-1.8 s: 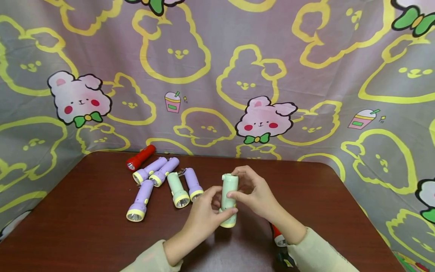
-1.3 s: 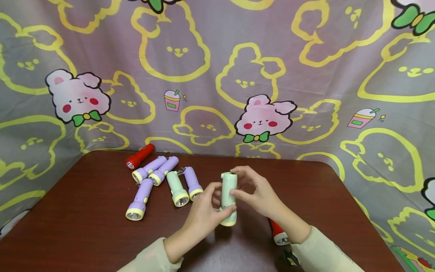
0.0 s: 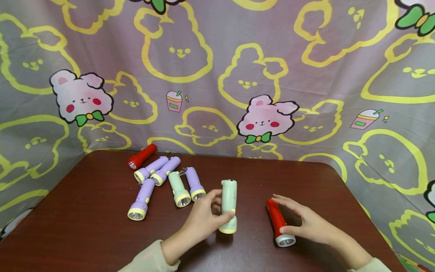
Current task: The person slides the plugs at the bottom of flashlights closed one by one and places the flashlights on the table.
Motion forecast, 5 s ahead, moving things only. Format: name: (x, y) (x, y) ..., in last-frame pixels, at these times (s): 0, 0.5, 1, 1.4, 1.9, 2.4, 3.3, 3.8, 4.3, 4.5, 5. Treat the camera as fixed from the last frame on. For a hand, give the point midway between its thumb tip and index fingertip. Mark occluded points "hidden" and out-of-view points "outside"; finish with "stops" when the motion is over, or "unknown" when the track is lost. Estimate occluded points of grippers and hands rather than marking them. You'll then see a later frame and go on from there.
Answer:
mint green flashlight: (228, 206) (238, 211) (251, 218) (257, 221) (263, 222) stops
left hand: (230, 206) (240, 210) (253, 218) (258, 221) (262, 217) (263, 220) (263, 220) (262, 219) (258, 217) (250, 210) (226, 194)

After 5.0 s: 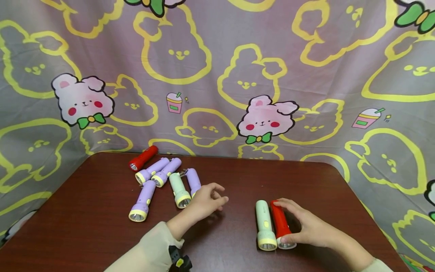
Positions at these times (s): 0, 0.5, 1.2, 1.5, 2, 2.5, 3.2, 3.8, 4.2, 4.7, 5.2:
lavender flashlight: (194, 184) (194, 184) (194, 184) (198, 185) (199, 184) (200, 184) (203, 184) (203, 180) (202, 181) (201, 183) (204, 185)
left hand: (226, 195) (200, 180) (191, 175) (193, 174) (197, 176) (199, 177) (200, 178) (201, 176) (200, 177) (199, 178) (202, 180)
right hand: (276, 221) (275, 221) (269, 226) stops

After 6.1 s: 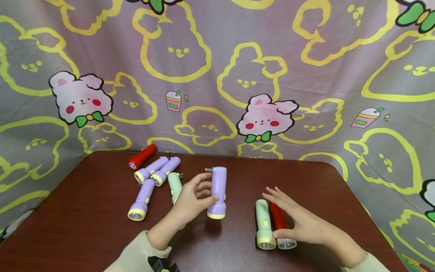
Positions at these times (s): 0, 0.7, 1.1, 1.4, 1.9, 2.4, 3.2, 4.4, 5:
lavender flashlight: (218, 193) (229, 199) (233, 202) (232, 203) (226, 205) (224, 211) (222, 214) (222, 211) (222, 210)
left hand: (216, 188) (227, 194) (231, 197) (230, 197) (224, 199) (222, 204) (220, 208) (219, 205) (219, 203)
right hand: (267, 214) (255, 194) (244, 187) (234, 188) (223, 191) (221, 196) (219, 198) (220, 196) (222, 195)

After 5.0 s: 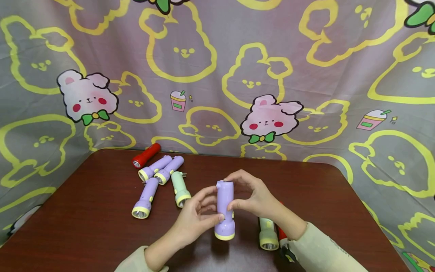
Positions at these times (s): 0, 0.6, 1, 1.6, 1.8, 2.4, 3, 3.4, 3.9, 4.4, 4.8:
lavender flashlight: (225, 210) (228, 205) (229, 203) (232, 202) (233, 202) (229, 203) (226, 205) (232, 212) (241, 219) (248, 220) (251, 222)
left hand: (222, 203) (227, 199) (229, 198) (234, 197) (234, 197) (231, 198) (227, 200) (232, 206) (241, 213) (248, 214) (252, 218)
right hand: (225, 195) (229, 192) (230, 190) (233, 187) (234, 186) (259, 190) (267, 211) (265, 219) (264, 222) stops

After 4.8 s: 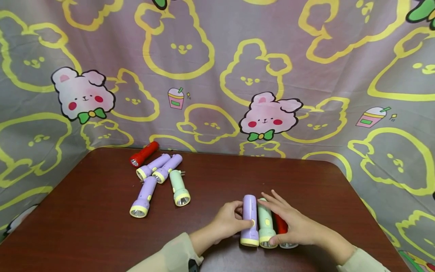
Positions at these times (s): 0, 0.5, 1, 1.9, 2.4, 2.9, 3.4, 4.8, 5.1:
left hand: (251, 217) (251, 219) (246, 213) (245, 212) (226, 200) (193, 183) (172, 176) (176, 177) (176, 177)

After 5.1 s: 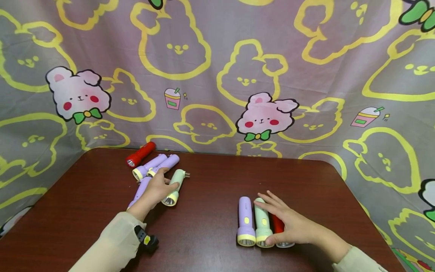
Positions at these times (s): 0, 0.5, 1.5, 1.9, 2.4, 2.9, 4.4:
mint green flashlight: (175, 187) (181, 184) (192, 188) (197, 191) (204, 195) (213, 197) (233, 203)
left hand: (173, 177) (179, 176) (191, 181) (197, 183) (205, 186) (214, 189) (235, 195)
right hand: (260, 222) (260, 221) (260, 222) (260, 222) (260, 222) (260, 222) (249, 186)

